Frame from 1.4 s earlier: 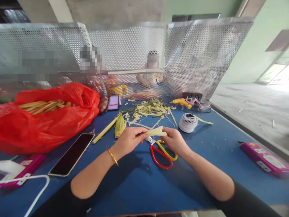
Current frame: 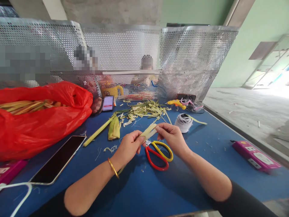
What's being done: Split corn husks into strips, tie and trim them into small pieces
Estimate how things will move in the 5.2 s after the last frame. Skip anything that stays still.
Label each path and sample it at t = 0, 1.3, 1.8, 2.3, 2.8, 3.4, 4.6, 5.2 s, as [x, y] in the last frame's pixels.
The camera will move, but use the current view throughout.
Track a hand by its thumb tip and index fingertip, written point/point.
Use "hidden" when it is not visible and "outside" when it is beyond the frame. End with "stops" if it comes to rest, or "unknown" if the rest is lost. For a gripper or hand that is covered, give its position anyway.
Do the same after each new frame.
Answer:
scissors with red and yellow handles: [154, 151] [151, 146] [157, 136] [157, 138] [158, 135] [155, 147] stops
bundle of pale green corn husk strips: [142, 138] [126, 137] [121, 134] [122, 134] [123, 133] [134, 151] [138, 161] [139, 159]
left hand: [146, 136]/[145, 143] [140, 130]/[138, 133] [132, 124]/[133, 128] [135, 125]/[135, 130] [136, 126]/[135, 130] [153, 141]/[151, 147] [158, 147]/[156, 161] [155, 140]/[155, 159]
right hand: [155, 127]/[154, 131] [159, 152]/[152, 142] [149, 138]/[151, 129] [148, 139]/[148, 134] [149, 136]/[150, 135] [152, 132]/[152, 134] [154, 132]/[147, 130] [153, 133]/[153, 132]

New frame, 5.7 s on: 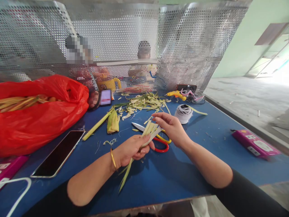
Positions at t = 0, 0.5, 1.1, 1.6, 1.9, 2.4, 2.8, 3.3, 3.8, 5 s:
bundle of pale green corn husk strips: [138, 150] [138, 150] [138, 150] [138, 147] [137, 149] [136, 149] [145, 122] [145, 127] [136, 137] [137, 136]
left hand: [154, 133]/[153, 147] [153, 131]/[153, 145] [150, 128]/[149, 146] [151, 129]/[146, 146] [154, 131]/[146, 148] [155, 133]/[146, 148] [140, 124]/[131, 133] [143, 123]/[151, 131] [136, 121]/[136, 124] [155, 126]/[150, 136]
right hand: [155, 118]/[153, 118] [152, 123]/[146, 122] [153, 124]/[145, 120] [150, 124]/[146, 127] [148, 128]/[148, 129] [147, 130]/[151, 132] [165, 110]/[168, 114] [154, 138]/[149, 139] [137, 166]/[142, 165] [150, 122]/[153, 127]

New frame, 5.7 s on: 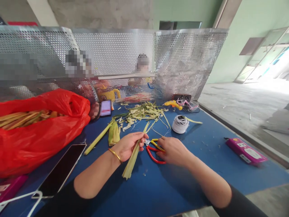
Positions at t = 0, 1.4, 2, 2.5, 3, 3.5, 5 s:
scissors with red and yellow handles: [154, 148] [145, 154] [145, 154] [145, 154] [145, 154] [144, 152] [158, 162]
bundle of pale green corn husk strips: [136, 151] [129, 161] [140, 153] [129, 153] [119, 150] [116, 151] [111, 151]
thin white string: [164, 124] [162, 125] [156, 139] [155, 126] [155, 133] [163, 141] [163, 141]
left hand: [145, 134]/[148, 137] [137, 140]/[139, 143] [145, 134]/[146, 137] [136, 136]/[136, 139] [132, 133]/[131, 138] [131, 137]/[129, 141] [126, 131]/[126, 137]
right hand: [159, 149]/[160, 147] [167, 128]/[166, 129] [151, 132]/[153, 134] [158, 125]/[159, 127] [171, 132]/[173, 134] [156, 152]/[156, 149] [149, 158]/[150, 167]

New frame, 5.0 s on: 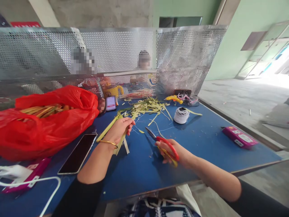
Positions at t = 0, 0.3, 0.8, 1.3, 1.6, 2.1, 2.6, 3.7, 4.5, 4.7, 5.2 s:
scissors with red and yellow handles: [163, 144] [156, 152] [159, 151] stops
bundle of pale green corn husk strips: [122, 136] [117, 129] [123, 131] [133, 130] [141, 127] [143, 129] [141, 131] [139, 129] [138, 122] [142, 125] [141, 120]
thin white string: [166, 129] [166, 129] [168, 128] [187, 130] stops
short white string piece: [136, 129] [132, 127] [134, 128] [144, 123] [154, 119] [151, 119] [151, 120] [154, 116] [146, 120] [148, 122] [149, 120]
left hand: [134, 120]/[134, 124] [128, 116]/[126, 120] [135, 118]/[132, 123] [146, 116]/[144, 121] [153, 115]/[151, 122] [155, 116]/[156, 123] [153, 115]/[152, 120] [149, 120]/[150, 125] [142, 115]/[144, 121] [146, 124]/[147, 130] [145, 115]/[147, 121]
right hand: [154, 141]/[156, 149] [159, 155]/[159, 151] [166, 130]/[165, 130] [198, 126]/[196, 129] [156, 115]/[153, 115] [151, 114]/[156, 121] [150, 117]/[149, 120] [158, 111]/[160, 115] [152, 124]/[151, 129] [157, 122]/[153, 128] [152, 122]/[152, 127]

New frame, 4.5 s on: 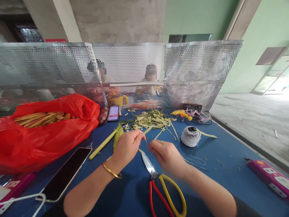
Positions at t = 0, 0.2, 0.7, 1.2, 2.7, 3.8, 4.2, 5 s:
bundle of pale green corn husk strips: [136, 143] [141, 147] [140, 141] [141, 144] [137, 141] [139, 141] [138, 154] [135, 183]
short white string piece: [146, 142] [149, 145] [149, 142] [147, 141] [147, 141] [147, 142] [149, 147] [138, 154]
left hand: [142, 135]/[144, 142] [146, 146]/[146, 154] [146, 135]/[148, 142] [146, 138]/[147, 143] [143, 137]/[144, 142] [145, 138]/[146, 143] [147, 147]/[146, 152] [135, 157]/[135, 162]
right hand: [153, 148]/[151, 155] [159, 148]/[153, 154] [153, 146]/[153, 152] [150, 154]/[149, 162] [151, 147]/[152, 155] [150, 149]/[153, 155] [152, 145]/[155, 151] [144, 158]/[149, 163]

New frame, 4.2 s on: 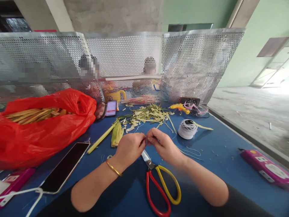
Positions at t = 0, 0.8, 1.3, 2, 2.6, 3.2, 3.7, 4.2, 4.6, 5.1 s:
bundle of pale green corn husk strips: [135, 147] [133, 174] [131, 170] [132, 181] [133, 184] [134, 183] [133, 182] [133, 179] [126, 177] [125, 178]
short white string piece: [146, 140] [135, 147] [136, 146] [141, 154] [141, 152] [141, 153] [138, 151] stops
left hand: [144, 140]/[143, 145] [133, 150]/[133, 155] [136, 143]/[135, 151] [141, 160]/[142, 157] [144, 156]/[140, 157] [144, 153]/[139, 155] [141, 152]/[136, 152] [142, 155]/[137, 152] [138, 150]/[138, 150] [138, 149]/[141, 152]
right hand: [149, 138]/[152, 143] [141, 151]/[145, 155] [139, 152]/[144, 155] [142, 151]/[143, 153] [144, 154]/[138, 151] [144, 150]/[143, 155] [141, 152]/[140, 157] [140, 147]/[140, 141] [138, 151]/[141, 148] [138, 153]/[137, 152]

